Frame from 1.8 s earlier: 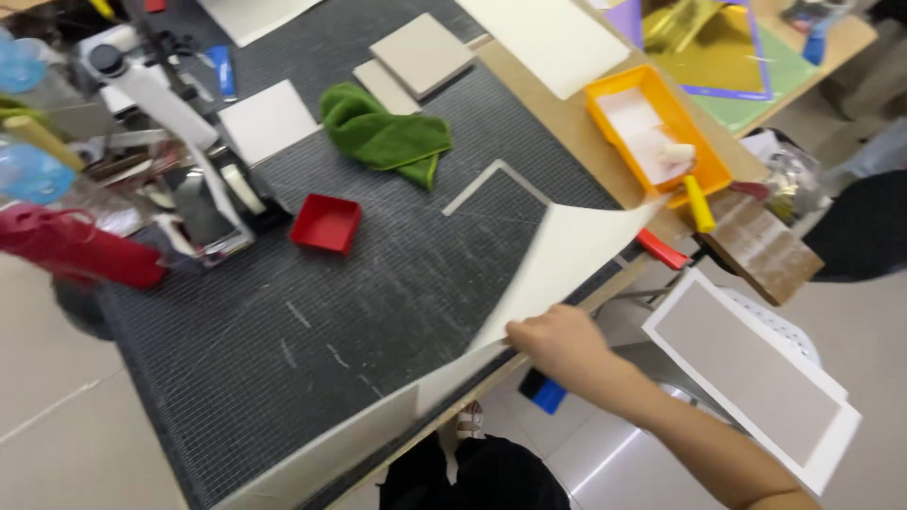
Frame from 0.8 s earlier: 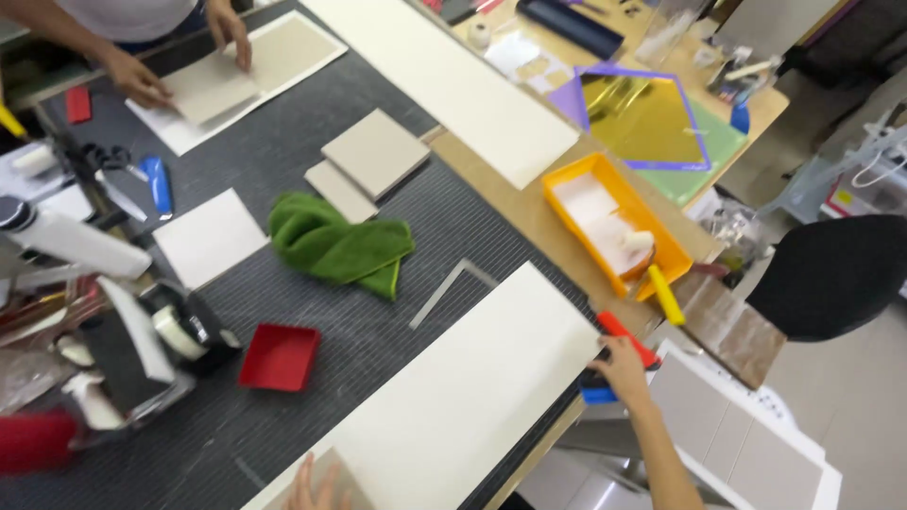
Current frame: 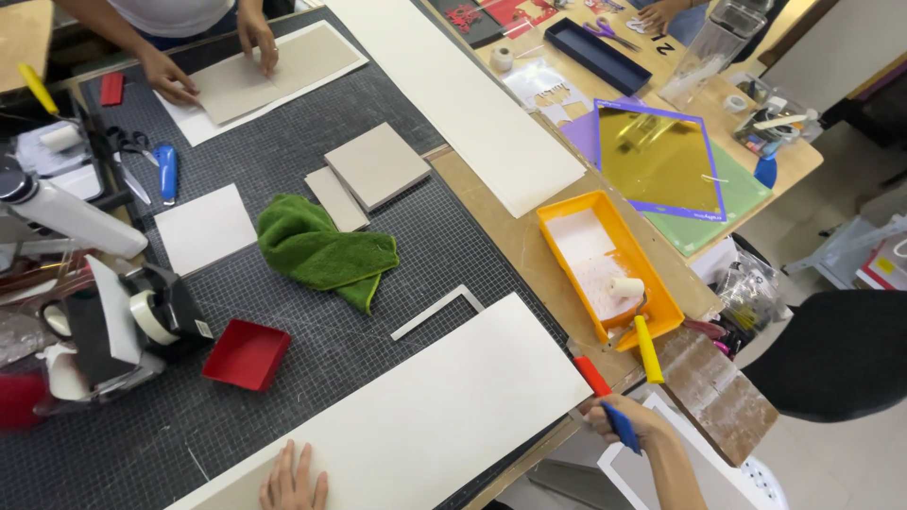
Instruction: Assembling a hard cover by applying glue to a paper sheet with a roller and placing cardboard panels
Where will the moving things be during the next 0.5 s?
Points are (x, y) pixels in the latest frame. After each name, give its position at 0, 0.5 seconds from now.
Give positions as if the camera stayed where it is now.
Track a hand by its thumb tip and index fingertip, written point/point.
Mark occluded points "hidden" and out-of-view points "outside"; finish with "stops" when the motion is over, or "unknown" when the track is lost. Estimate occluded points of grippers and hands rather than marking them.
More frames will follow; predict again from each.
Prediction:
white cover sheet with glued cardboard panels: (383, 432) (315, 491)
blue and black squeegee: (621, 426) (688, 400)
metal L-shaped ruler: (468, 295) (533, 268)
left hand: (323, 467)/(305, 444) (306, 479)/(306, 443)
right hand: (586, 417)/(586, 416) (634, 360)/(619, 355)

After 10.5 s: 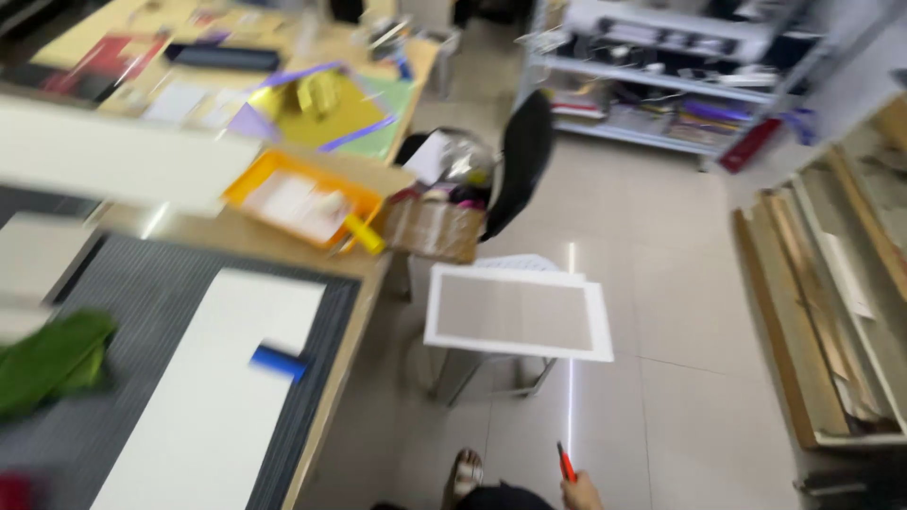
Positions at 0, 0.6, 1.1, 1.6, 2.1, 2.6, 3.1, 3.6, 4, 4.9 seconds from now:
white cover sheet with glued cardboard panels: (198, 411) (198, 411) (198, 411) (198, 411) (198, 411) outside outside outside outside (354, 353)
metal L-shaped ruler: hidden outside outside outside outside outside (180, 470) (184, 451) (175, 433) (180, 433)
red utility knife: hidden (246, 450) (206, 480) (277, 490) (366, 483) (300, 482) (330, 416) (333, 416) (328, 410) (541, 426)
left hand: (201, 496)/(135, 443) outside outside outside outside outside outside outside outside (264, 362)/(259, 342)

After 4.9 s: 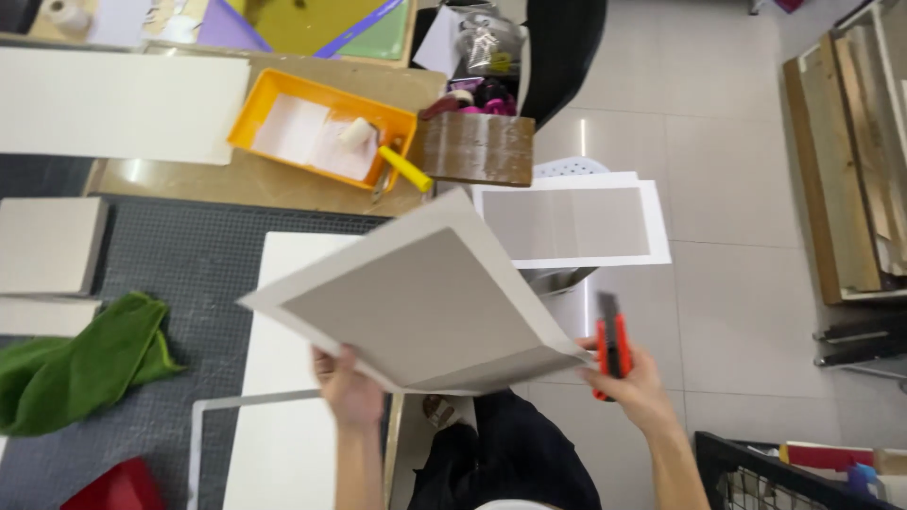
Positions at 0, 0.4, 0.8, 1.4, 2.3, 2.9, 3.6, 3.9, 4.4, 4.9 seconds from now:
white cover sheet with glued cardboard panels: (425, 312) (609, 288) (603, 218) (557, 218) (557, 218) (557, 218) hidden hidden hidden hidden
plain white paper offcut: (291, 375) (291, 375) (291, 375) (291, 375) (319, 375) outside outside stops
blue and black squeegee: (355, 322) (355, 322) (355, 322) (355, 322) (355, 322) (332, 306) (320, 294) stops
metal L-shaped ruler: (248, 401) (248, 401) (248, 401) (248, 401) (277, 390) (280, 275) (256, 257) stops
red utility knife: (612, 347) (685, 286) (633, 267) (520, 324) (352, 378) (354, 286) (329, 302) stops
narrow cardboard spine strip: (45, 316) (45, 316) (45, 316) (45, 316) (45, 316) (45, 316) (45, 316) (45, 316) (38, 324) (5, 313)
left hand: (347, 351)/(333, 328) (461, 284)/(493, 275) (459, 244)/(483, 225) (433, 430)/(428, 424) (306, 504)/outside outside outside (85, 360)/(45, 354) (73, 316)/(30, 331) (22, 294)/outside
right hand: (580, 373)/(581, 348) (675, 280)/(688, 284) (640, 244)/(642, 250) (526, 337)/(523, 325) (375, 403)/(362, 388) (367, 310)/(362, 292) (173, 275)/(176, 225) (60, 259)/(72, 200) (84, 251)/(76, 195) (80, 249)/(70, 194)

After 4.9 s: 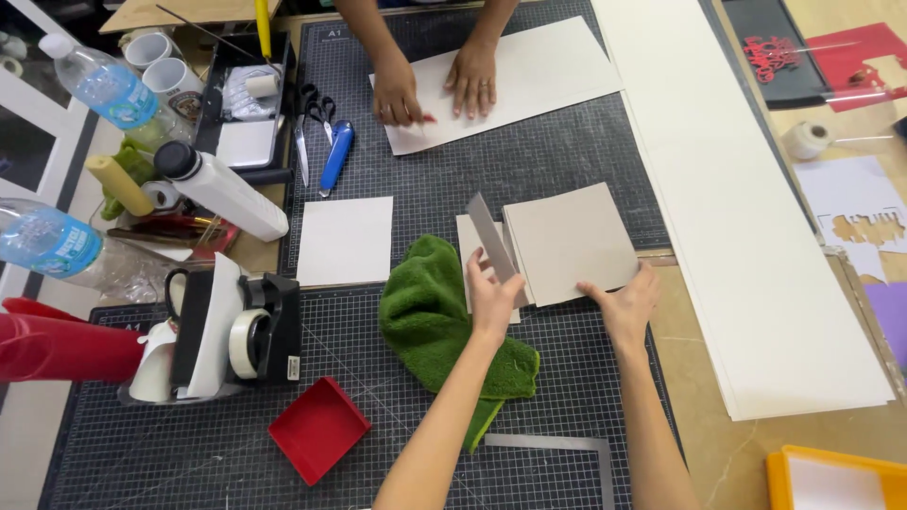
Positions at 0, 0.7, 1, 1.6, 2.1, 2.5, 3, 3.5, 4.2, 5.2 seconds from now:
narrow cardboard spine strip: (496, 249) (523, 260) (528, 266) (532, 273) (527, 280) (521, 282) (440, 367) outside outside outside
square grey cardboard panel: (572, 242) (571, 242) (576, 246) (582, 249) (579, 256) (578, 259) (545, 347) outside outside outside
square grey cardboard panel: hidden hidden hidden hidden hidden hidden (525, 381) outside outside outside
left hand: (527, 278)/(483, 248) (558, 292)/(512, 265) (567, 303)/(519, 272) (572, 313)/(524, 280) (567, 318)/(520, 286) (554, 322)/(518, 294) (453, 420)/(435, 371) outside outside outside
right hand: (578, 288)/(640, 262) (599, 271)/(635, 263) (604, 270)/(640, 263) (611, 275)/(644, 268) (610, 279)/(644, 270) (617, 281)/(639, 278) (600, 404)/(606, 403) outside outside outside

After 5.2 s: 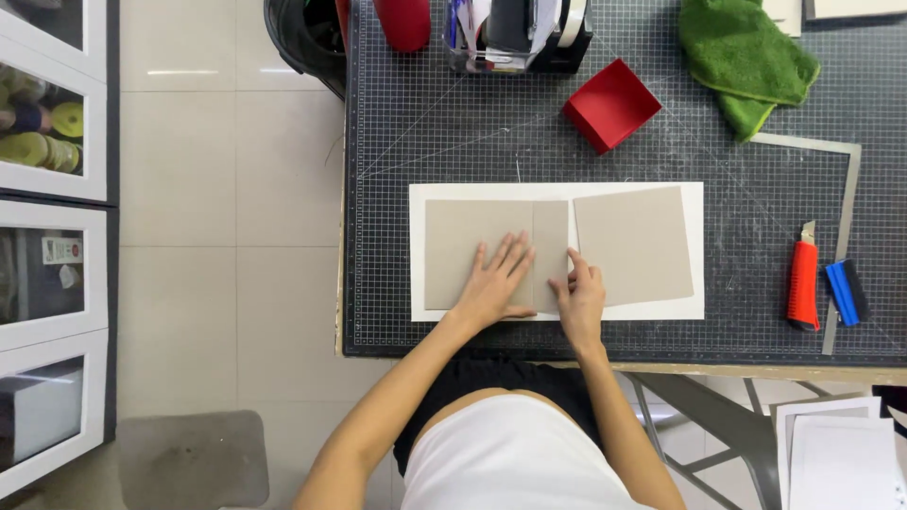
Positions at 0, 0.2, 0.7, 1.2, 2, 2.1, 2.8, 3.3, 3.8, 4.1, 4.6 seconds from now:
square grey cardboard panel: (632, 245) (632, 245) (632, 245) (634, 246) (628, 252) (629, 252) (627, 255) (616, 258) (616, 258) (616, 258) (642, 256)
left hand: (533, 314)/(535, 250) (531, 317)/(535, 257) (534, 313)/(538, 258) (533, 312)/(536, 259) (527, 309)/(568, 274) (529, 309)/(568, 274) (524, 309)/(568, 276) (493, 289)/(501, 250) (432, 289)/(425, 253) (451, 282)/(453, 255) (527, 300)/(537, 272)
right hand: (553, 279)/(570, 251) (551, 280)/(568, 252) (551, 281)/(569, 252) (583, 264)/(611, 244) (609, 277)/(689, 242) (609, 278)/(688, 243) (605, 280)/(683, 248) (631, 272)/(687, 258) (691, 264)/(700, 255) (636, 263)/(689, 255) (688, 276)/(699, 269)

